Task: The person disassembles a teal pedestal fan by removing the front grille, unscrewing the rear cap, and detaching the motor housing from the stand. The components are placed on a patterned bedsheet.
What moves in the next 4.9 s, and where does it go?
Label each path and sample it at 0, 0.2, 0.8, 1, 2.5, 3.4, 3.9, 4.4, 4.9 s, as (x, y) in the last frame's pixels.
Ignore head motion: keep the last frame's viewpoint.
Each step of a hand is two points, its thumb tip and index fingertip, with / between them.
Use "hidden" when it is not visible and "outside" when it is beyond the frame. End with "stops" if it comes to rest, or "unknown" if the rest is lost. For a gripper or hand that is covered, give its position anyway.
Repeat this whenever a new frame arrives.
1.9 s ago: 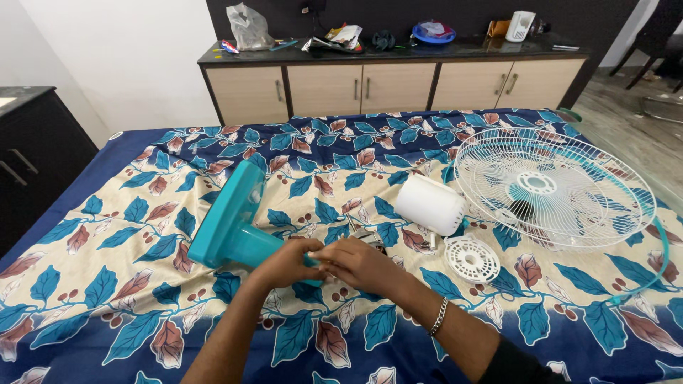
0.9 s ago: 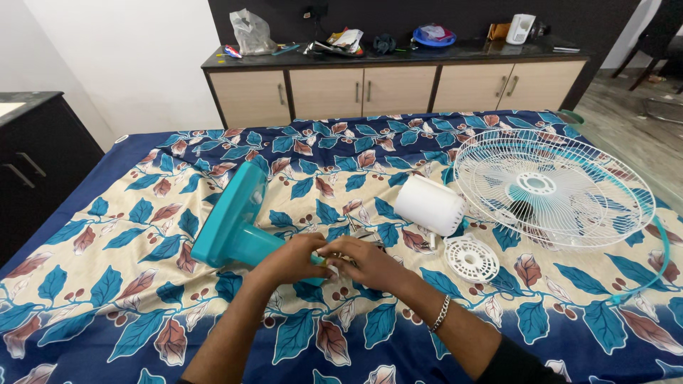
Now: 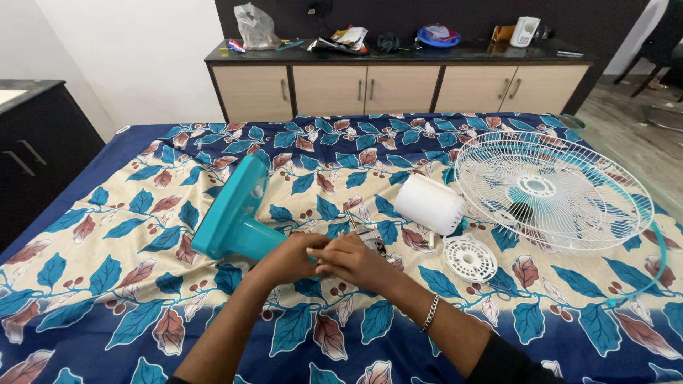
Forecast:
teal fan stand with motor: (249, 231) (249, 232) (247, 232) (247, 233) (255, 217) (248, 225) (248, 228) stops
yellow-handled screwdriver: hidden hidden hidden hidden (330, 246) (324, 251) (337, 254) (406, 233) (431, 242)
left hand: (325, 273)/(332, 249) (325, 271)/(338, 235) (323, 275)/(332, 242) (327, 275)/(337, 238) (308, 269)/(300, 265) (311, 270)/(307, 261) (305, 244)/(300, 235) (385, 239)/(385, 230) (340, 235)/(335, 234)
right hand: (323, 275)/(311, 254) (324, 266)/(311, 248) (322, 275)/(313, 256) (319, 273)/(314, 259) (326, 257)/(323, 235) (323, 258)/(319, 238) (325, 260)/(329, 244) (389, 235)/(382, 235) (422, 245)/(426, 236)

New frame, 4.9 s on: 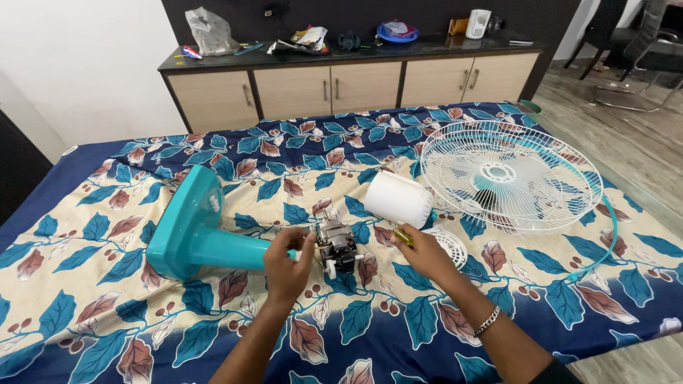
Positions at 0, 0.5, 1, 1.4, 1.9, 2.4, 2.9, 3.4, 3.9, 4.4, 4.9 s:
yellow-handled screwdriver: (402, 237) (314, 245) (275, 252) (273, 251) (272, 244) (267, 250) (267, 256) (269, 246) (294, 232) (313, 283) (319, 262)
left hand: (311, 239)/(306, 238) (282, 268)/(289, 266) (276, 243)/(282, 242) (275, 245)/(279, 241) (276, 248)/(279, 243) (279, 248)/(278, 245) (281, 250)/(278, 247) (279, 251)/(279, 246) (277, 250)/(277, 245) (274, 248)/(278, 243) (274, 242)/(280, 241)
right hand: (394, 241)/(398, 231) (332, 245)/(334, 236) (305, 251)/(301, 236) (305, 251)/(300, 239) (298, 240)/(301, 233) (293, 247)/(297, 238) (293, 252)/(293, 241) (289, 247)/(294, 237) (303, 235)/(305, 232) (314, 289)/(317, 283) (316, 261)/(319, 253)

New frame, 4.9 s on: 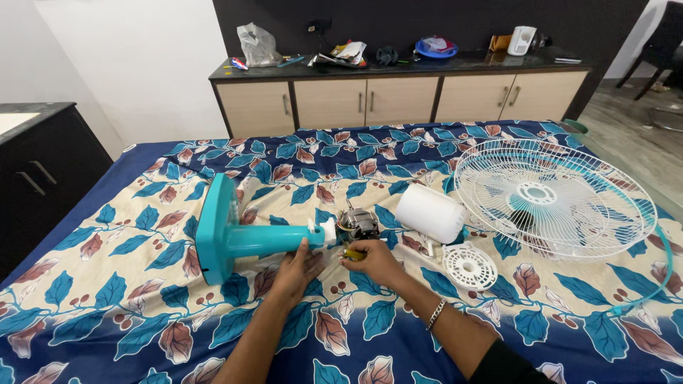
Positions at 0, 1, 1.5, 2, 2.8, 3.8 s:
yellow-handled screwdriver: (354, 255) (341, 278) (337, 303) stops
left hand: (304, 243)/(309, 243) (323, 264)/(320, 256) (318, 261)/(317, 256) (321, 264)/(324, 260) stops
right hand: (343, 264)/(346, 256) (344, 285)/(350, 273) (333, 247)/(336, 246) (331, 261)/(329, 255) (331, 263)/(326, 253) (331, 266)/(327, 259)

